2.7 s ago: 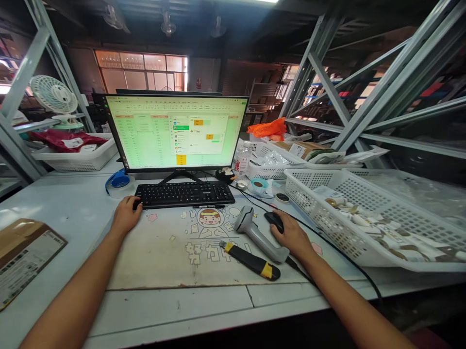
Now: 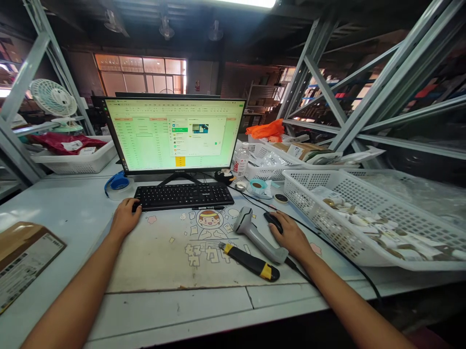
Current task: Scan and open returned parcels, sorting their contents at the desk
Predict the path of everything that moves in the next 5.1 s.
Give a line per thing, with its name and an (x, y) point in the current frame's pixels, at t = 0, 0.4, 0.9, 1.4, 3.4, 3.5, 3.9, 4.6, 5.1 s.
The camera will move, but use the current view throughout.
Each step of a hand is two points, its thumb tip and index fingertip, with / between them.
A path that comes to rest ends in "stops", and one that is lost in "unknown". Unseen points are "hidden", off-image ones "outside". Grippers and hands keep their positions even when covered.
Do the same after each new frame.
small cardboard parcel: (25, 261) (25, 261) (25, 261) (25, 261) (18, 257) (50, 246) (135, 262) (164, 265) (155, 243)
gray barcode scanner: (255, 235) (255, 235) (255, 235) (255, 235) (246, 228) (246, 229) (247, 234) stops
left hand: (140, 206)/(140, 201) (140, 205)/(140, 202) (140, 205)/(140, 201) (140, 205)/(140, 202) (6, 277)/outside outside (63, 269)/(100, 230) (102, 259)/(120, 222) (129, 252)/(117, 219)
right hand: (270, 222)/(269, 213) (271, 223)/(268, 214) (272, 225)/(269, 216) (270, 222)/(267, 214) (245, 236)/(251, 220) (245, 238)/(252, 223) (247, 243)/(255, 227) (248, 242)/(255, 226) (248, 237)/(254, 231)

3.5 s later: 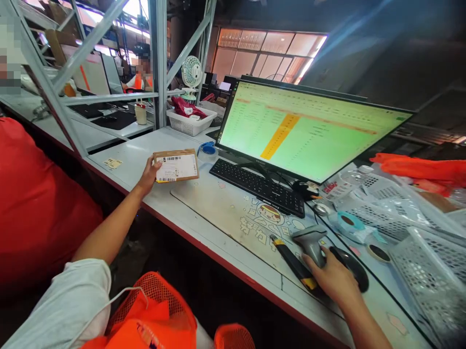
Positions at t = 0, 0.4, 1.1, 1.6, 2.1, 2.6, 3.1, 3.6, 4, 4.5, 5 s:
small cardboard parcel: (176, 166) (226, 198) (243, 211) (233, 199) (232, 204) (232, 204) (234, 208) (226, 208) (224, 206) (225, 206) (226, 195)
gray barcode scanner: (313, 244) (313, 247) (313, 247) (318, 241) (281, 254) (267, 262) (302, 228) (324, 227) (315, 233) stops
left hand: (162, 162)/(156, 156) (213, 174)/(217, 169) (229, 180)/(231, 171) (224, 191)/(219, 169) (221, 203)/(215, 180) (222, 205)/(215, 183) (224, 217)/(217, 184) (217, 215)/(209, 185) (216, 214)/(208, 186) (217, 214)/(209, 185) (218, 206)/(217, 175)
right hand: (306, 251)/(321, 248) (305, 256)/(323, 252) (307, 256)/(325, 252) (314, 250)/(321, 253) (286, 277)/(274, 253) (271, 286)/(261, 262) (294, 241)/(292, 235) (316, 226)/(325, 222) (286, 208)/(285, 201) (282, 202)/(279, 197) (294, 253)/(288, 241)

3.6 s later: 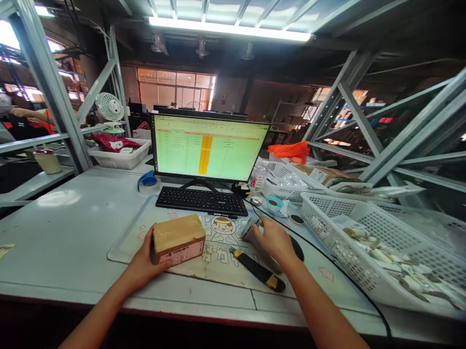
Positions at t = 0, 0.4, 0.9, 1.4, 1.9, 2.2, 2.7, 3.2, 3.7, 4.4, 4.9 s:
small cardboard parcel: (178, 240) (177, 240) (177, 239) (171, 231) (167, 242) (168, 244) (154, 238) (170, 246) (170, 247) (166, 256) (169, 249)
gray barcode scanner: (253, 230) (249, 240) stops
black and yellow utility knife: (258, 269) (258, 269) (258, 269) (250, 258) (199, 247) (194, 247) (219, 249) (218, 250) (222, 262) (185, 218) (230, 232)
left hand: (169, 259)/(152, 225) (168, 258)/(152, 225) (168, 258)/(152, 224) (165, 250)/(152, 214) (163, 257)/(168, 224) (166, 258)/(170, 226) (152, 255)/(126, 222) (162, 272)/(151, 231) (161, 273)/(149, 229) (160, 274)/(153, 231) (154, 273)/(143, 225)
right hand: (252, 223)/(256, 215) (229, 213)/(226, 206) (223, 210)/(220, 205) (246, 258)/(240, 246) (198, 247)/(189, 228) (195, 253)/(188, 232) (212, 251)/(207, 237) (196, 230)/(204, 239) (198, 242)/(209, 252) (152, 239)/(154, 243) (227, 234)/(226, 230)

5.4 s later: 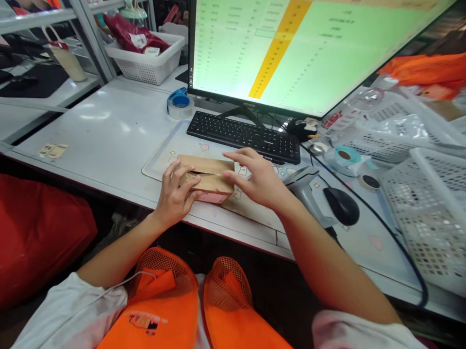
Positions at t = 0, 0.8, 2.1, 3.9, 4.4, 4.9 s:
small cardboard parcel: (207, 179) (215, 174) (211, 184) hidden hidden hidden
black and yellow utility knife: (274, 184) (266, 194) stops
left hand: (199, 190)/(201, 180) (199, 181)/(204, 179) (174, 161)/(170, 163) unknown
right hand: (224, 172)/(221, 155) (214, 144)/(219, 159) (245, 172)/(252, 172) unknown

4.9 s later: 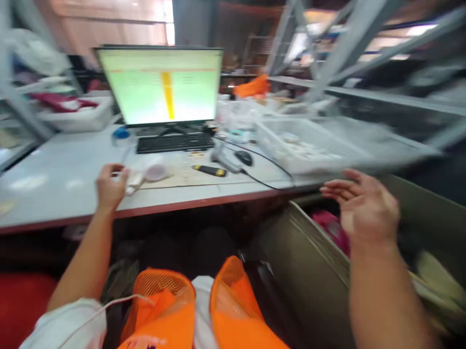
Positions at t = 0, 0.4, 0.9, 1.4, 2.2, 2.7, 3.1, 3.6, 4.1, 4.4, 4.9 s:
gray barcode scanner: (224, 160) (224, 160) (224, 160) (224, 160) (224, 160) (224, 160) (224, 160) (215, 154) (157, 153) (183, 146) (213, 155)
round jar with blue label: (156, 174) (146, 168) (168, 160) (165, 166) (171, 165) (144, 160) (154, 168) (153, 167) (149, 169) (150, 166) (150, 160)
small bottle with white cap: (134, 183) (123, 182) (124, 171) stops
clear bubble wrap pouch: (157, 174) (144, 168) (165, 160) (165, 166) (172, 169) hidden hidden hidden hidden hidden hidden
left hand: (135, 168)/(131, 166) (129, 183)/(124, 183) (129, 171)/(123, 169) (157, 172)/(154, 173) (180, 179)/(175, 173) (148, 161)/(152, 170) (153, 166)/(145, 168) (163, 181)/(155, 168) (162, 180)/(152, 167) (162, 182)/(152, 168) (128, 166)/(117, 160)
right hand: (348, 171)/(336, 170) (151, 172)/(146, 155) (177, 162)/(174, 153) (178, 178)/(176, 161) (187, 158)/(181, 162) unknown

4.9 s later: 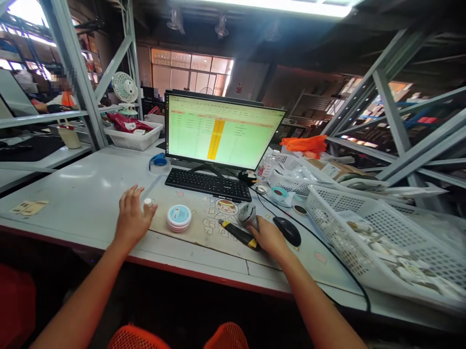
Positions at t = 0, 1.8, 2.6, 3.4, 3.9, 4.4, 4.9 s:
gray barcode scanner: (250, 217) (234, 225) (234, 221) (245, 225) (229, 222) (243, 210) (256, 224)
black computer mouse: (287, 231) (287, 231) (287, 231) (287, 231) (287, 231) (287, 231) (281, 223)
small bottle with white cap: (148, 206) (177, 198) (178, 199) (166, 193) (189, 204) (163, 195) (150, 201)
left hand: (155, 206)/(147, 194) (179, 187)/(168, 193) (180, 186)/(169, 193) (167, 182)/(156, 188) (190, 189)/(177, 197) (166, 184)/(155, 190) (156, 201)/(148, 199)
right hand: (251, 226)/(255, 224) (230, 240)/(227, 237) (231, 236)/(228, 233) (243, 240)/(239, 238) (226, 237)/(224, 235) (241, 219)/(243, 216) (272, 220)/(276, 209)

